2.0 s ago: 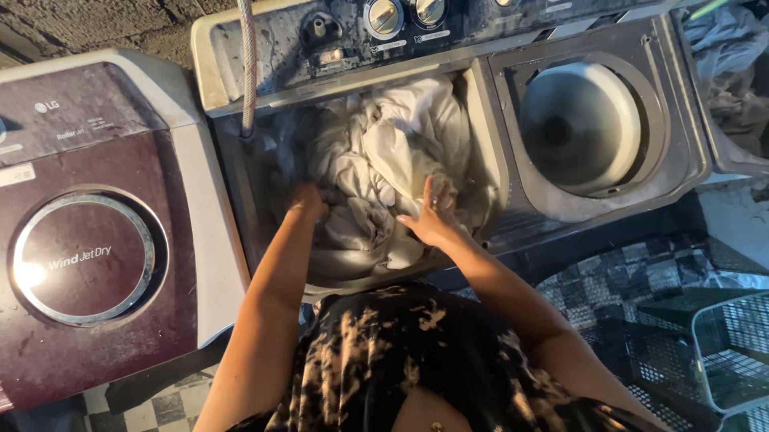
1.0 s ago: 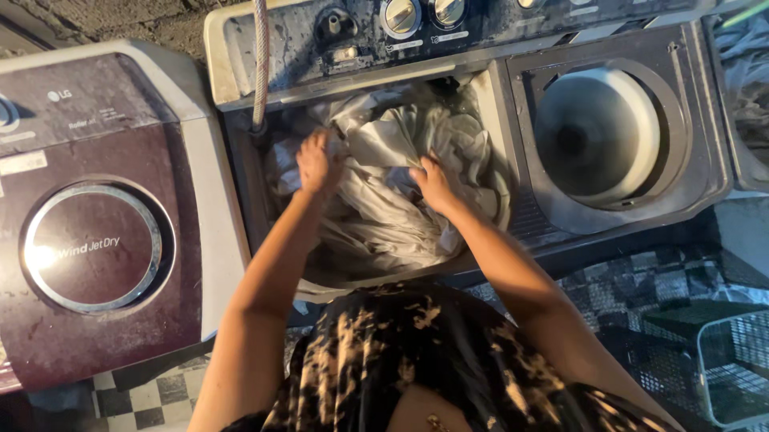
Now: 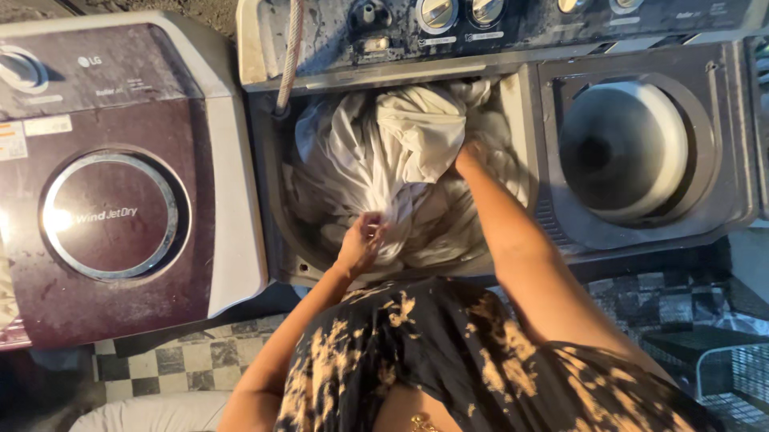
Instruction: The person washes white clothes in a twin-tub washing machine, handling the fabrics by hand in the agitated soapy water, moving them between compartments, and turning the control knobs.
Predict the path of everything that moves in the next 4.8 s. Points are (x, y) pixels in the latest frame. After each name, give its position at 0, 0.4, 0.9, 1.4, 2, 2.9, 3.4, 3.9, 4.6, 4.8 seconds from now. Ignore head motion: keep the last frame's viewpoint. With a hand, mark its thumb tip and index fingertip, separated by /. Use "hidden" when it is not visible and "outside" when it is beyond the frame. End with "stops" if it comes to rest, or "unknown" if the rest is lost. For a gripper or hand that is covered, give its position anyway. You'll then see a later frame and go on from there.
bundle of wet white clothes: (406, 174) (423, 188) (416, 173) (408, 168) (390, 166) (387, 179) (381, 167) (392, 174) (366, 192) (392, 190)
left hand: (384, 233)/(378, 218) (388, 210)/(354, 190) (399, 165)/(373, 165) (380, 188)/(357, 178) (398, 174)/(357, 163) (369, 226)/(348, 217) (371, 178)/(372, 200) (342, 177)/(342, 185) (361, 201)/(330, 206) (361, 179)/(356, 206)
right hand: (446, 147)/(458, 141) (446, 250)/(449, 251) (468, 228)/(488, 189) (436, 175)/(452, 159) (427, 185)/(439, 181) (419, 144)/(433, 116) (402, 193)/(408, 188) (380, 167)/(380, 156) (373, 135)/(382, 135) (419, 164)/(415, 163)

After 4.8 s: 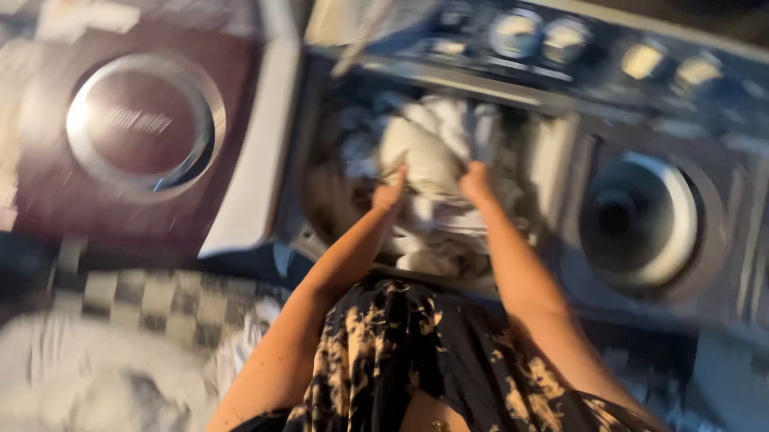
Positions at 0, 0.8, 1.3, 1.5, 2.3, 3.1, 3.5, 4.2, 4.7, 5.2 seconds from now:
bundle of wet white clothes: (433, 186) (454, 185) (431, 179) (441, 184) (427, 174) (427, 173) (427, 173) (418, 139) (453, 165) (445, 175)
left hand: (406, 166)/(387, 190) (413, 146)/(394, 120) (419, 189)/(392, 173) (420, 195)/(400, 182) (413, 198)/(400, 190) outside outside outside (311, 151)/(305, 86) (388, 182)/(392, 152)
right hand: (466, 170)/(462, 167) (492, 174)/(510, 147) (426, 245)/(427, 243) (405, 263)/(407, 262) (447, 180)/(462, 166) (393, 210)/(417, 211) (376, 179)/(390, 186) (396, 193)/(404, 207) (432, 192)/(464, 197) (455, 173)/(488, 166)

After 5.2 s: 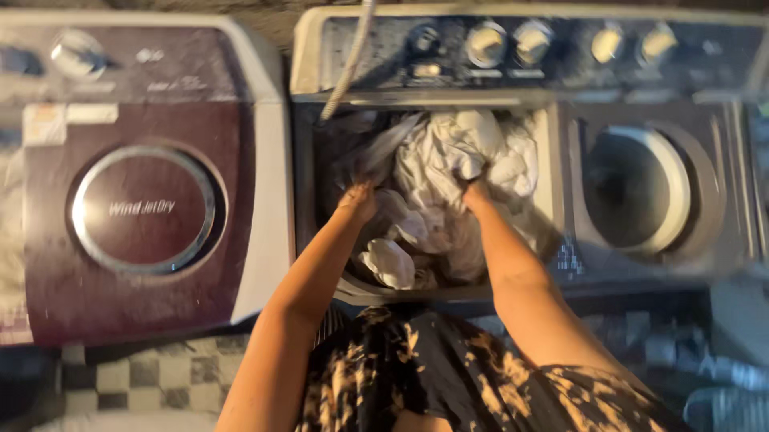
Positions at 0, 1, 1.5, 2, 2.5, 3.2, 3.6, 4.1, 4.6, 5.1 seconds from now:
bundle of wet white clothes: (439, 186) (431, 178) (413, 183) (408, 191) (428, 187) (426, 189) (415, 181) (417, 196) (418, 192) (410, 196)
left hand: (382, 204)/(379, 173) (363, 177)/(369, 145) (377, 244)/(377, 235) (372, 241)/(380, 220) (404, 209)/(376, 183) (387, 209)/(360, 186) (393, 204)/(358, 197) (359, 176)/(347, 172) (395, 217)/(364, 213) (385, 179)/(368, 171)
right hand: (449, 181)/(481, 167) (452, 237)/(456, 213) (421, 189)/(452, 185) (434, 195)/(451, 185) (420, 252)/(427, 220) (418, 212)/(431, 208) (438, 165)/(456, 127) (437, 211)/(448, 200) (416, 218)/(422, 217) (417, 144)/(401, 121)

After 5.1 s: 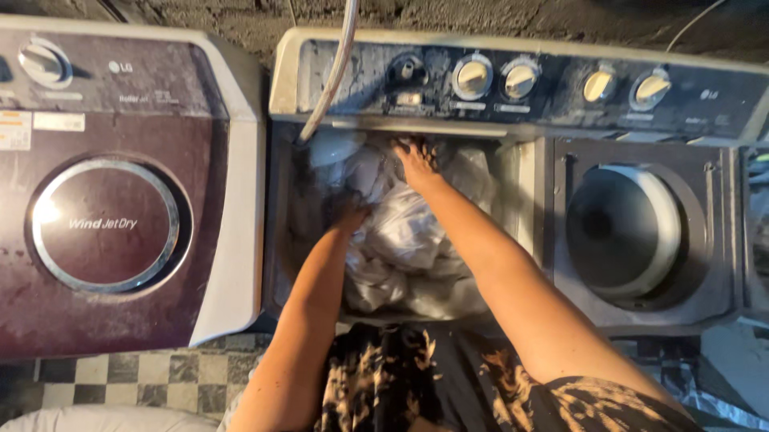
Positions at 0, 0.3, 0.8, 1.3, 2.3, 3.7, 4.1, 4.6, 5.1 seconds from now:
bundle of wet white clothes: (402, 222) (392, 226) (394, 215) (397, 222) (410, 213) (409, 226) (405, 214) (407, 206) (407, 232)
left hand: (377, 202)/(359, 192) (362, 189)/(347, 175) (375, 248)/(348, 228) (378, 228)/(367, 204) (351, 275)/(338, 249) (349, 208)/(343, 167) (358, 231)/(345, 225) (436, 279)/(449, 283) (376, 199)/(381, 186)
right hand: (410, 167)/(394, 143) (422, 176)/(419, 170) (433, 263)/(433, 259) (441, 221)/(448, 201) (429, 227)/(437, 216) (406, 270)/(410, 255) (403, 227)/(426, 231) (418, 178)/(446, 166) (374, 289)/(380, 248)

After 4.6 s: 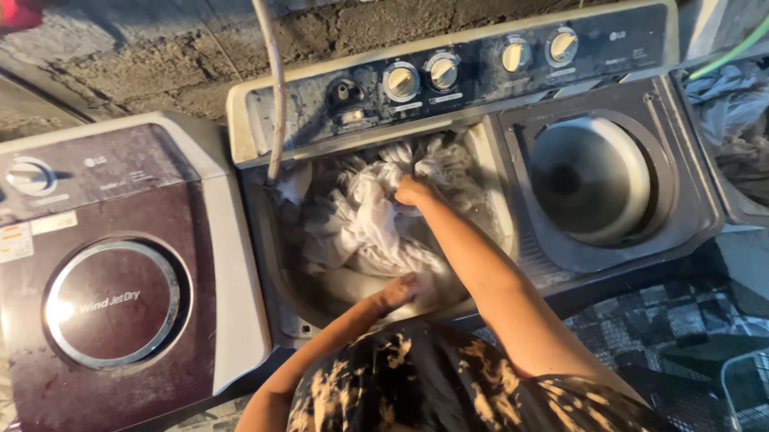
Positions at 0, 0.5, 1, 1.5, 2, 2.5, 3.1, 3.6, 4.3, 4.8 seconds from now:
bundle of wet white clothes: (382, 218) (387, 243) (404, 228) (397, 231) (390, 231) (392, 231) (397, 230) (395, 228) (388, 231) (391, 234)
left hand: (427, 279)/(441, 279) (348, 221)/(350, 208) (342, 214)/(338, 194) (365, 266)/(360, 264) (376, 256)/(372, 254) (375, 284)/(354, 272) (370, 248)/(376, 248) (355, 250)/(349, 212) (389, 283)/(383, 286) (396, 276)/(373, 227)
right hand: (387, 189)/(410, 171) (371, 305)/(366, 265) (393, 248)/(427, 221) (384, 213)/(385, 178) (403, 278)/(398, 263) (386, 245)/(407, 227) (397, 264)/(392, 253) (395, 265)/(427, 226) (387, 224)/(388, 204) (409, 291)/(409, 273)

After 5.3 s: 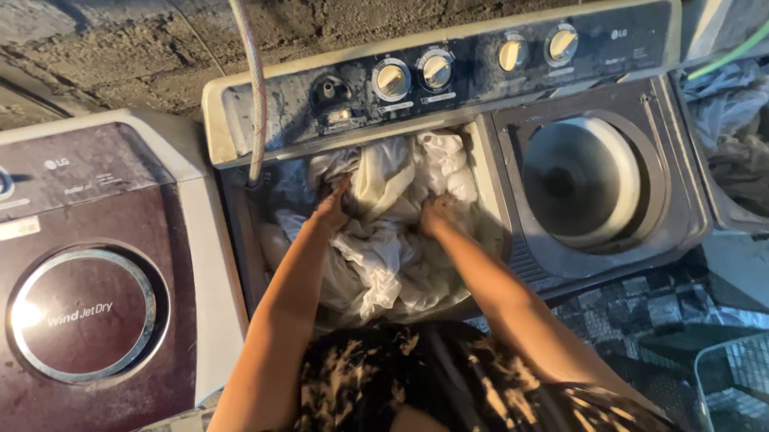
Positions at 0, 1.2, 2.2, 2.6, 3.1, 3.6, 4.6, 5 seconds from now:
left hand: (355, 220)/(349, 181) (337, 225)/(302, 217) (338, 220)/(319, 215) (343, 242)/(312, 221) (348, 270)/(317, 255) (352, 276)/(322, 260) (341, 281)/(308, 266) (321, 240)/(293, 223)
right hand: (416, 226)/(427, 204) (381, 213)/(383, 193) (367, 268)/(370, 265) (408, 203)/(396, 179) (380, 276)/(381, 272) (377, 217)/(379, 186) (367, 215)/(362, 193) (402, 282)/(399, 278)

